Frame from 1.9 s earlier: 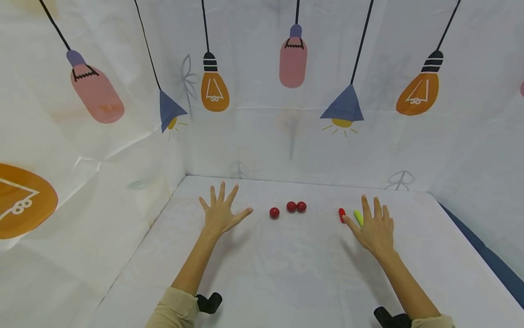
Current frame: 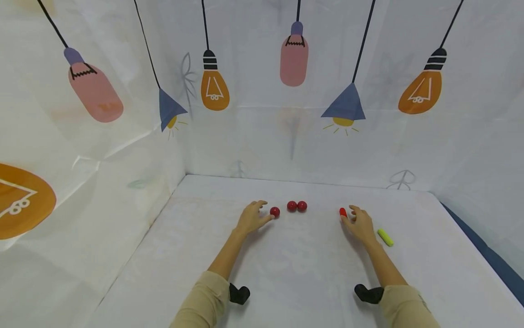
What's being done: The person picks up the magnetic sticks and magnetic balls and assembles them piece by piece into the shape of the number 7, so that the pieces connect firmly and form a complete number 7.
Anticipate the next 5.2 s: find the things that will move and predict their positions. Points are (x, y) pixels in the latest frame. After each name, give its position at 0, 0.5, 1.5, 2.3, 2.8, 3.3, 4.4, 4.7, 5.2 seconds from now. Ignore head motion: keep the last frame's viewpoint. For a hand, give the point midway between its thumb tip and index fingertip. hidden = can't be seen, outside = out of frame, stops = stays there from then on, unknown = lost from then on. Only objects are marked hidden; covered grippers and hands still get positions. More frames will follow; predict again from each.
red magnetic ball: (275, 212) (275, 212) (274, 213) (268, 219) stops
short red magnetic stick: (343, 214) (343, 214) (343, 213) (343, 213) (342, 213) (341, 213) (326, 219) (322, 219) (316, 218)
left hand: (271, 211) (275, 212) (276, 216) (270, 221) stops
right hand: (350, 214) (346, 215) (346, 216) (346, 216) (346, 216) (345, 216) (328, 223) (324, 223) (318, 222)

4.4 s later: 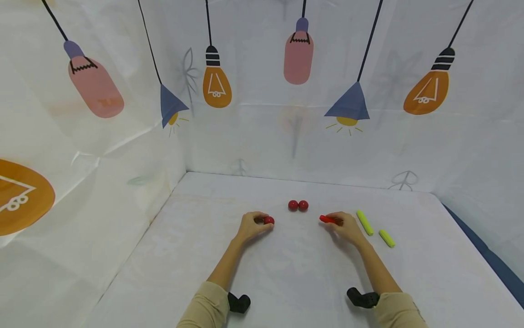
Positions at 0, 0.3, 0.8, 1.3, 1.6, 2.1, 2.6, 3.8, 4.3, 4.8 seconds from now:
short red magnetic stick: (327, 220) (324, 220) (317, 219) (311, 217) (308, 217) (303, 217) (299, 218) (289, 220) stops
right hand: (330, 223) (326, 223) (320, 222) (313, 220) (309, 220) (304, 220) (300, 221) (290, 223) stops

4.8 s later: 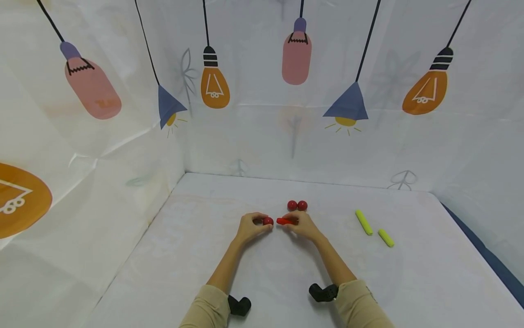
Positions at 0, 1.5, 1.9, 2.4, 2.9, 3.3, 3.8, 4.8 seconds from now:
right hand: (285, 225) (282, 227) (282, 227) (282, 228) (282, 227) (283, 228) (286, 228) (304, 222)

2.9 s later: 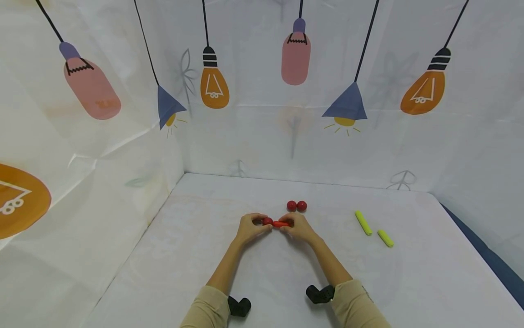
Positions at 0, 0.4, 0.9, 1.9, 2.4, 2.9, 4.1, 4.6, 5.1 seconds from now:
right hand: (282, 227) (283, 228) (286, 228) (303, 221) (312, 215) (310, 210) (301, 207) (303, 208) (306, 208)

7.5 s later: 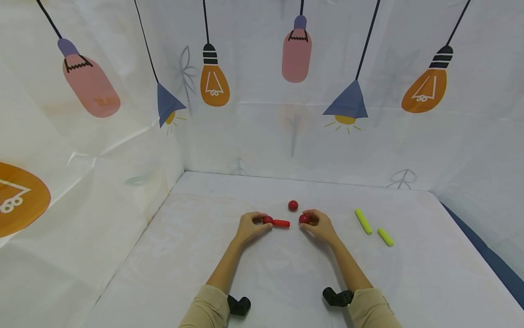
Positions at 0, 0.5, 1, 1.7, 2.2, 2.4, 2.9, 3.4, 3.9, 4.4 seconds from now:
right hand: (304, 221) (301, 222) (299, 223) (297, 224) stops

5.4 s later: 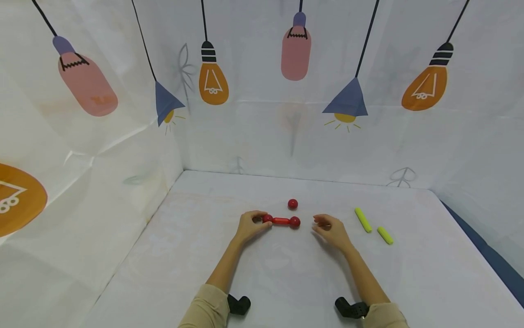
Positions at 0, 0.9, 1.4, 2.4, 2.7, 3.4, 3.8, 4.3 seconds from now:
long yellow-green magnetic stick: (363, 220) (363, 220) (363, 220) (361, 217) (362, 217) (361, 216) (361, 219) (349, 224)
right hand: (316, 225) (342, 222) (356, 218) (368, 216) (367, 217) (367, 218) (366, 217) (357, 222)

